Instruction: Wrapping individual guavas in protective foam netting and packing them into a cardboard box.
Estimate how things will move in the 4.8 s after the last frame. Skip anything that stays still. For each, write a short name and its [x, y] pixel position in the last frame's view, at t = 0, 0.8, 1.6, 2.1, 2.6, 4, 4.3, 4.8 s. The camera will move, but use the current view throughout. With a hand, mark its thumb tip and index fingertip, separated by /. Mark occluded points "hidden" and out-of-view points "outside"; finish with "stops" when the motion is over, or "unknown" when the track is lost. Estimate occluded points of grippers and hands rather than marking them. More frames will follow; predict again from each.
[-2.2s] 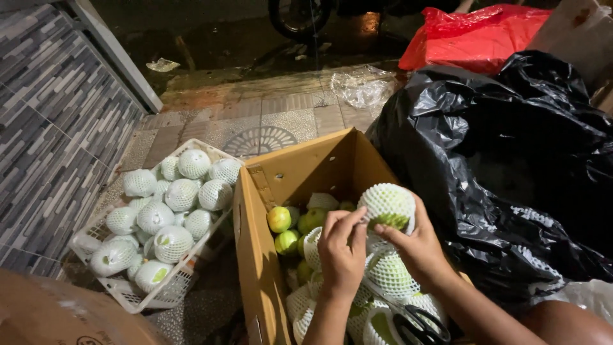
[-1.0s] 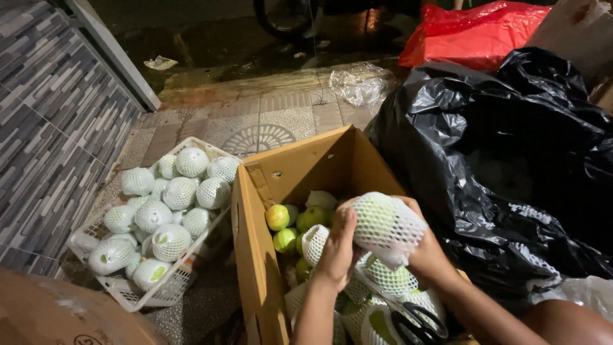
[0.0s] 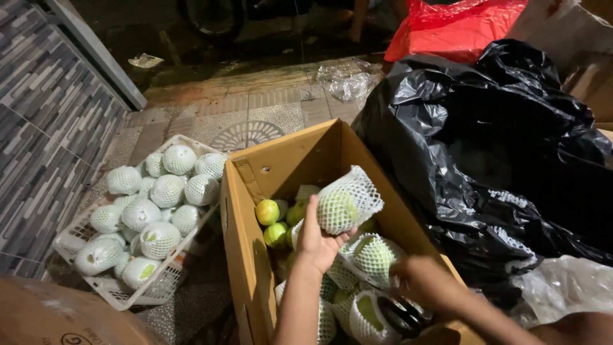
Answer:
green guava in white foam net: [343, 206] [387, 217] [383, 220] [377, 227] [377, 220] [372, 211] [365, 211] [365, 220]
left hand: [316, 197]/[336, 200] [354, 208]/[365, 197] [350, 211]/[357, 214] [350, 207]/[355, 217] [343, 203]/[340, 193] [354, 210]/[341, 181] [375, 218]/[349, 186] [357, 207]/[364, 209]
right hand: [389, 294]/[400, 287] [413, 211]/[388, 206] [409, 205]/[375, 203] [390, 239]/[364, 215] [388, 230]/[374, 207] [393, 214]/[381, 196] [392, 206]/[374, 198] [399, 213]/[385, 208]

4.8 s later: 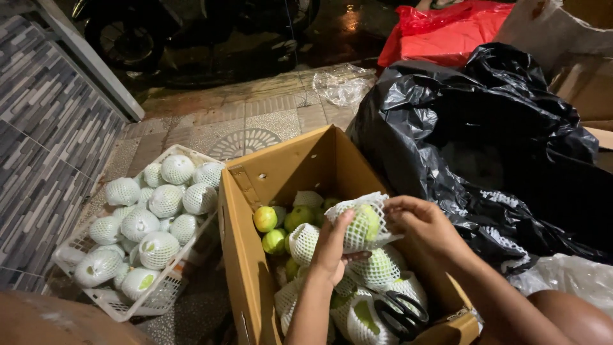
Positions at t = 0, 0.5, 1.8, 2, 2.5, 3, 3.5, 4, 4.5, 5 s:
green guava in white foam net: [361, 223] [362, 227] [355, 226] [353, 228] [344, 219] [329, 212] [392, 196] [436, 199] [443, 196] [457, 197]
black-handled scissors: [386, 303] [386, 303] [386, 303] [386, 303] [386, 303] [423, 290] [484, 294] [523, 284] [520, 281] [533, 271]
left hand: [352, 211]/[360, 213] [336, 207]/[342, 208] [358, 215]/[321, 222] [350, 213]/[342, 215] [335, 208]/[344, 209] [315, 203]/[326, 200] [400, 201]/[373, 175] [453, 215]/[425, 177] [462, 212]/[433, 173] [473, 214]/[446, 174]
right hand: [395, 215]/[381, 211] [372, 248]/[370, 209] [385, 209]/[381, 214] [379, 234]/[373, 224] [385, 308]/[396, 302] [412, 316]/[403, 282] [492, 344]/[443, 291] [506, 328]/[463, 280] [485, 298]/[469, 286] [498, 291]/[470, 278]

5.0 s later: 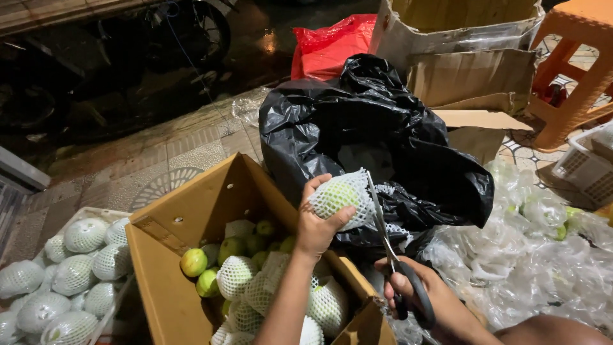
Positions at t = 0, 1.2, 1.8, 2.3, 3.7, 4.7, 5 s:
green guava in white foam net: [341, 199] [351, 206] [355, 215] [338, 196] [335, 193] [326, 192] [331, 193]
black-handled scissors: [391, 253] [394, 242] [397, 237] [397, 243] [382, 239] [378, 251] [380, 244]
left hand: [353, 212]/[331, 180] [362, 221]/[345, 185] [365, 236]/[355, 195] [346, 213]/[329, 177] [336, 203]/[325, 174] [314, 180]/[325, 176] [322, 185]/[330, 184]
right hand: [392, 274]/[376, 267] [387, 259]/[382, 260] [391, 256]/[385, 258] [387, 268]/[380, 259] [369, 259]/[372, 262] [370, 278]/[367, 279] [371, 270]/[368, 259]

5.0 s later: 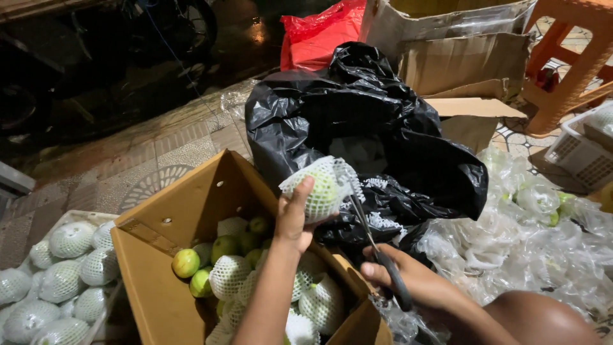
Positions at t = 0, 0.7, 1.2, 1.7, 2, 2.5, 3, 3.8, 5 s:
green guava in white foam net: [321, 189] [320, 191] [319, 194] [311, 206] [275, 210] [231, 269] [232, 291] [233, 290] [233, 278]
black-handled scissors: [371, 241] [363, 225] [360, 218] [356, 212] [358, 209] [313, 275] [380, 198] [303, 292] [298, 303]
left hand: [311, 182]/[320, 180] [314, 182]/[321, 177] [313, 184]/[320, 177] [305, 193]/[312, 192] [269, 198]/[277, 198] [240, 261]/[217, 252] [243, 290]/[208, 281] [233, 272]/[205, 286] [214, 282]/[203, 293]
right hand: [363, 267]/[361, 255] [351, 243]/[356, 248] [350, 231]/[364, 249] [344, 220]/[355, 238] [348, 234]/[353, 224] [327, 298]/[322, 280] [397, 198]/[367, 208] [323, 322]/[316, 292] [313, 322]/[312, 299]

